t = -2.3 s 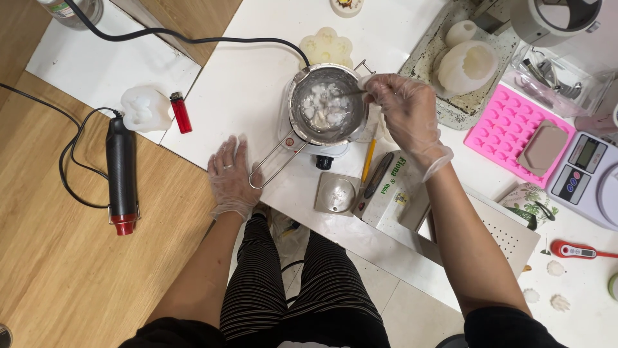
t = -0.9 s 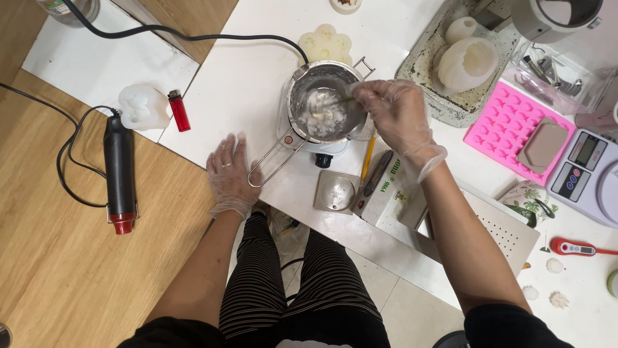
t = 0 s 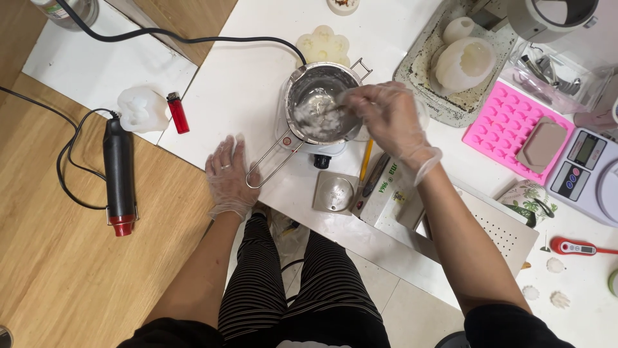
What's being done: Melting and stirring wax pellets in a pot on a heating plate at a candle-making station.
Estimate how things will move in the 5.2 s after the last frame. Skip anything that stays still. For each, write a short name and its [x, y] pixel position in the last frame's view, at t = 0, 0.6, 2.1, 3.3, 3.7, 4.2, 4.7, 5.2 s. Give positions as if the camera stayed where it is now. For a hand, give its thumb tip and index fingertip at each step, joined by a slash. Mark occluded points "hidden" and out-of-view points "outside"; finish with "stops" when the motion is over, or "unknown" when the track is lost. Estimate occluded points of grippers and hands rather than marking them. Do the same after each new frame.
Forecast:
metal stirring spoon: [334, 108] [346, 108] [356, 97] [341, 96] [353, 102] [334, 105] [357, 100] [337, 109]
right hand: [358, 94]/[349, 97] [363, 91]/[356, 96] [368, 88]/[361, 91] [361, 93]/[352, 96] [369, 87]/[360, 94] [358, 97]/[350, 99] [372, 86]/[366, 91] [363, 93]/[354, 93]

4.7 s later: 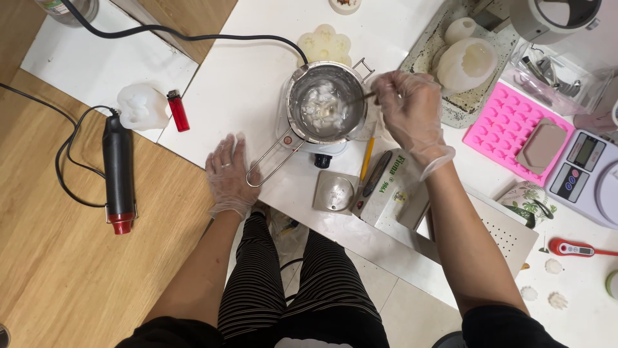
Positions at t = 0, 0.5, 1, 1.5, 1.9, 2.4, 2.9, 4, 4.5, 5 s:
metal stirring spoon: [359, 99] [339, 107] [358, 92] [336, 107] [341, 95] [346, 106] [357, 88] [338, 97] [356, 96] [339, 95]
right hand: [375, 84]/[368, 89] [365, 92]/[357, 91] [372, 85]/[366, 88] [356, 96]/[349, 98] [362, 90]/[355, 89] [366, 89]/[359, 94] [373, 85]/[365, 87] [358, 93]/[349, 91] [366, 87]/[359, 91] [356, 96]/[349, 92]

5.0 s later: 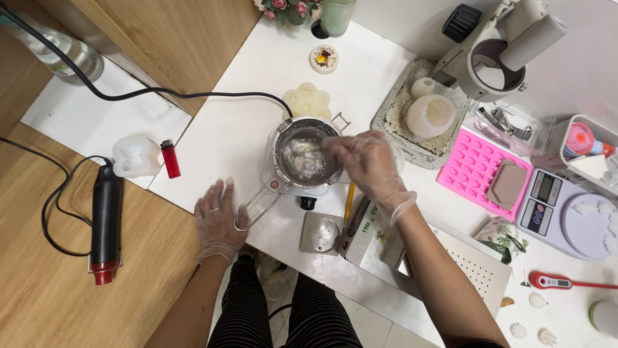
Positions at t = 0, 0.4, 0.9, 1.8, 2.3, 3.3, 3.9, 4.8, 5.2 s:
metal stirring spoon: [319, 148] [336, 142] [320, 156] [336, 151] [319, 156] [332, 151] [326, 159] [322, 151] [323, 160]
right hand: [333, 149]/[327, 146] [343, 140]/[339, 141] [336, 147]/[329, 148] [349, 141]/[344, 140] [337, 146]/[332, 143] [342, 142]/[337, 143] [342, 143]/[336, 144] [340, 144]/[334, 143] [338, 148]/[332, 145]

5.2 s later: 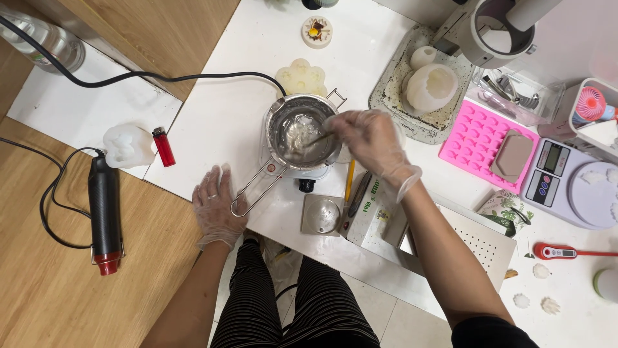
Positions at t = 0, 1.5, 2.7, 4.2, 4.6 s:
metal stirring spoon: [318, 139] [324, 127] [321, 128] [327, 132] [318, 124]
left hand: [243, 199]/[225, 168] [244, 196]/[225, 169] [309, 195]/[302, 190] [229, 182]/[197, 163] [229, 182]/[198, 163]

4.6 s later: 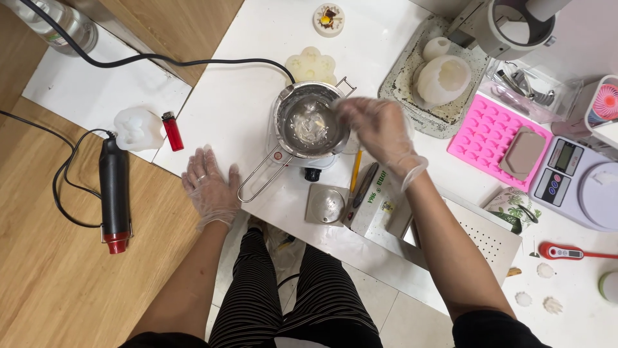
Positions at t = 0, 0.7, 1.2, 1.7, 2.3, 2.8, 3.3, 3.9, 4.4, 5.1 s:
metal stirring spoon: [326, 109] [325, 116] [341, 107] [326, 126] [325, 117] [339, 112] [323, 128] [326, 111] [334, 121] [340, 112]

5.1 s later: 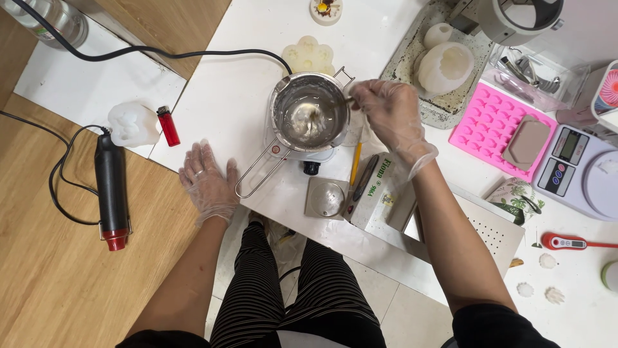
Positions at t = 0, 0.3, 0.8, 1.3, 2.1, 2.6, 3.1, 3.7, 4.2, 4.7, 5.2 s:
metal stirring spoon: [338, 104] [335, 109] [321, 107] [338, 101] [325, 110] [338, 101] [323, 119] [328, 108] [340, 103] [325, 115] [342, 105]
right hand: [351, 95]/[346, 96] [349, 97]/[345, 96] [344, 101]/[339, 99] [353, 94]/[348, 93] [345, 102]/[339, 102] [354, 94]/[348, 94] [343, 105]/[338, 103] [347, 100]/[341, 100] [351, 95]/[348, 98] [345, 102]/[340, 102] [352, 96]/[348, 97]

